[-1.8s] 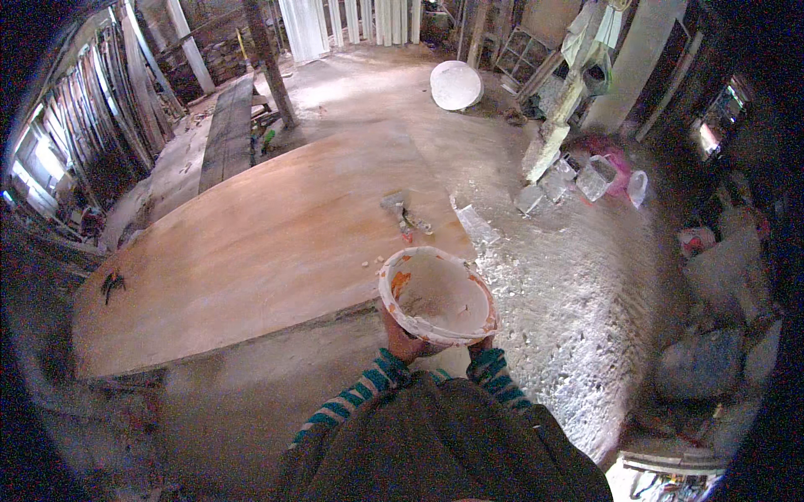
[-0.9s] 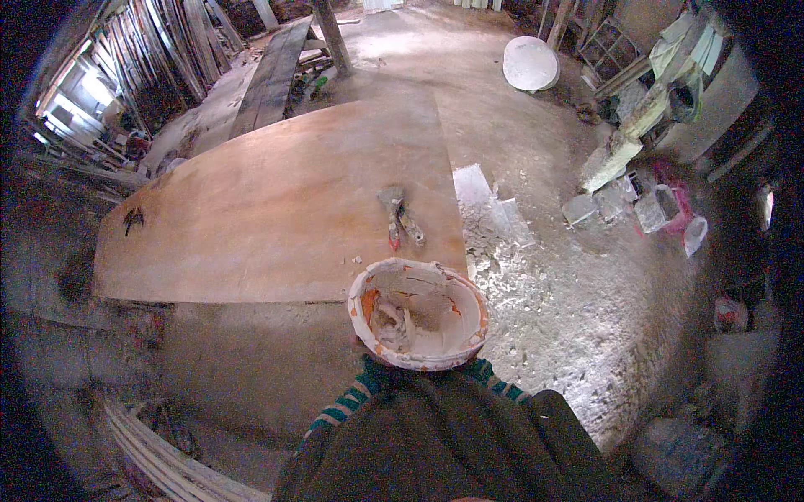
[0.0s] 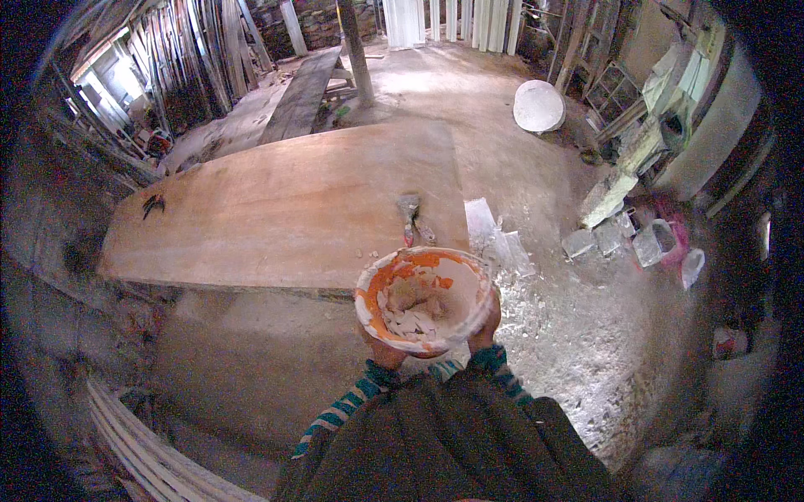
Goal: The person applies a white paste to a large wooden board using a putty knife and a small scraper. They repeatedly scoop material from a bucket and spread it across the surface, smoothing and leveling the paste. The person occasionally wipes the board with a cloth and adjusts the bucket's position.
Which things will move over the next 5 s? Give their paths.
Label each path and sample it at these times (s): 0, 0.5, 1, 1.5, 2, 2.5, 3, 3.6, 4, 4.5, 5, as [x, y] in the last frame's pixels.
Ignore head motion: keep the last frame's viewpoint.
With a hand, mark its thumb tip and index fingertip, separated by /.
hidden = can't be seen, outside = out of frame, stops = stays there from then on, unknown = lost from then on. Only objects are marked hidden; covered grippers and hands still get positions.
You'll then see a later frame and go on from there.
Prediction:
left hand: [418, 338]/[375, 309] [428, 341]/[398, 306] [426, 338]/[400, 305] [406, 353]/[378, 325] [421, 332]/[397, 306] [424, 332]/[406, 306] [415, 328]/[400, 305] [396, 358]/[386, 338] [395, 354]/[389, 335] [390, 335]/[389, 322] [388, 336]/[382, 317]
right hand: [493, 291]/[476, 281] [477, 308]/[460, 299] [482, 299]/[464, 290] [493, 294]/[472, 284] [484, 307]/[462, 295] [467, 307]/[446, 298] [474, 302]/[450, 294] [489, 295]/[460, 287] [501, 298]/[468, 290] [485, 303]/[483, 287] [485, 321]/[487, 308]

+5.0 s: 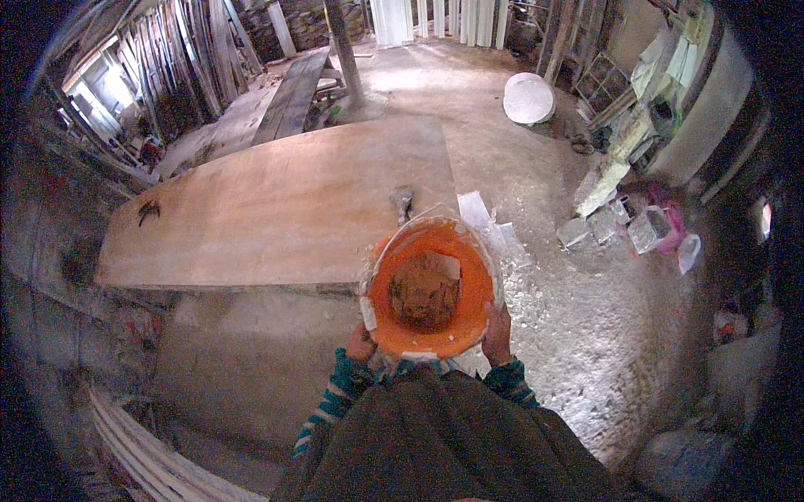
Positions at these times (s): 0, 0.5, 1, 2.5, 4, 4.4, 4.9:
orange plaster-crusted bucket: [430, 287] [431, 285] [435, 286] [478, 200] [457, 221] stops
left hand: [387, 328]/[381, 309] [383, 313]/[366, 290] [367, 306]/[365, 302] [455, 247]/[450, 232] [458, 269]/[440, 264] [460, 269]/[445, 263] [453, 267]/[442, 263]
right hand: [484, 308]/[485, 295] [483, 296]/[484, 287] [491, 304]/[491, 295] [531, 234]/[523, 238] [506, 205]/[500, 205] [510, 200]/[502, 203] [510, 209]/[504, 209]

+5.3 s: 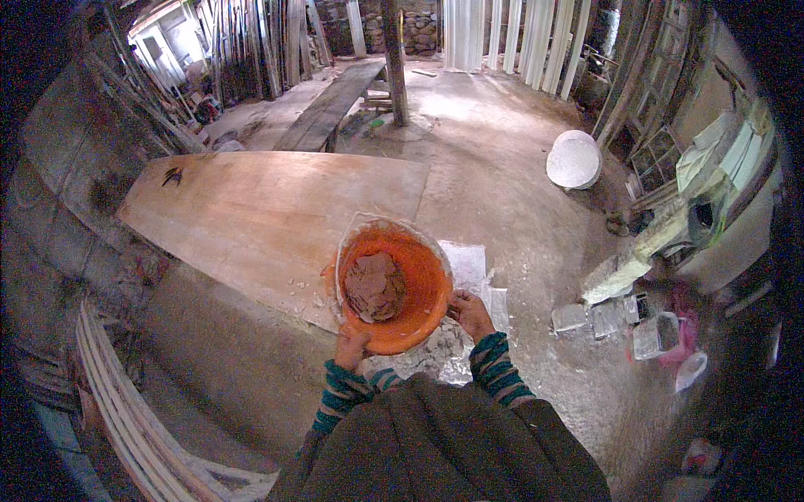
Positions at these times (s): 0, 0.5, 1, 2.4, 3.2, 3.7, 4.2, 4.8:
orange plaster-crusted bucket: [391, 286] [397, 287] [391, 287] [398, 286] [410, 291] [413, 294] [403, 294] [364, 291]
left hand: [368, 334]/[363, 325] [381, 333]/[371, 321] [372, 333]/[364, 320] [373, 333]/[365, 316] [383, 331]/[376, 319] [382, 334]/[378, 324] [379, 335]/[374, 320] [340, 332]/[346, 323]
right hand: [450, 295]/[447, 295] [455, 292]/[456, 291] [455, 291]/[453, 289] [469, 282]/[472, 270] [366, 268]/[365, 264] [363, 268]/[364, 264] [378, 267]/[379, 256] [386, 288]/[389, 283]

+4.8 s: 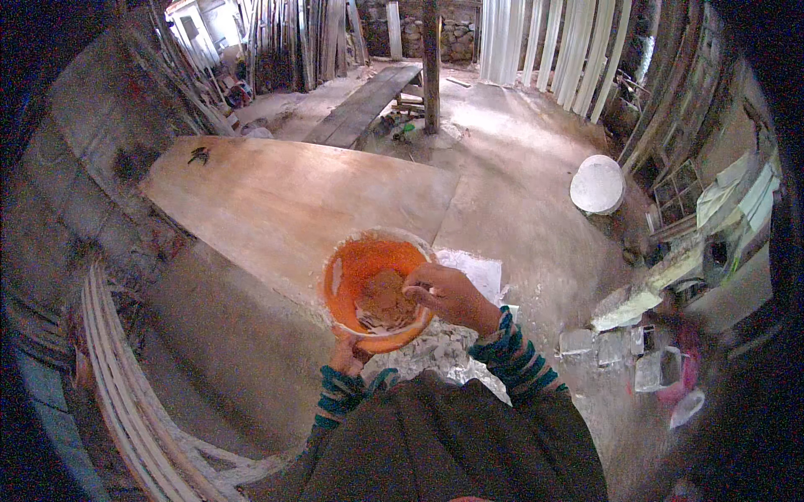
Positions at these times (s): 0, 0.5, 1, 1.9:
orange plaster-crusted bucket: [382, 290] [371, 289] stops
left hand: [351, 328]/[358, 320] [343, 331]/[342, 319] [313, 336]/[314, 305] [357, 280]/[352, 281]
right hand: [407, 290]/[409, 285] [380, 350]/[385, 337] [367, 308]/[374, 307] [368, 228]/[367, 252]

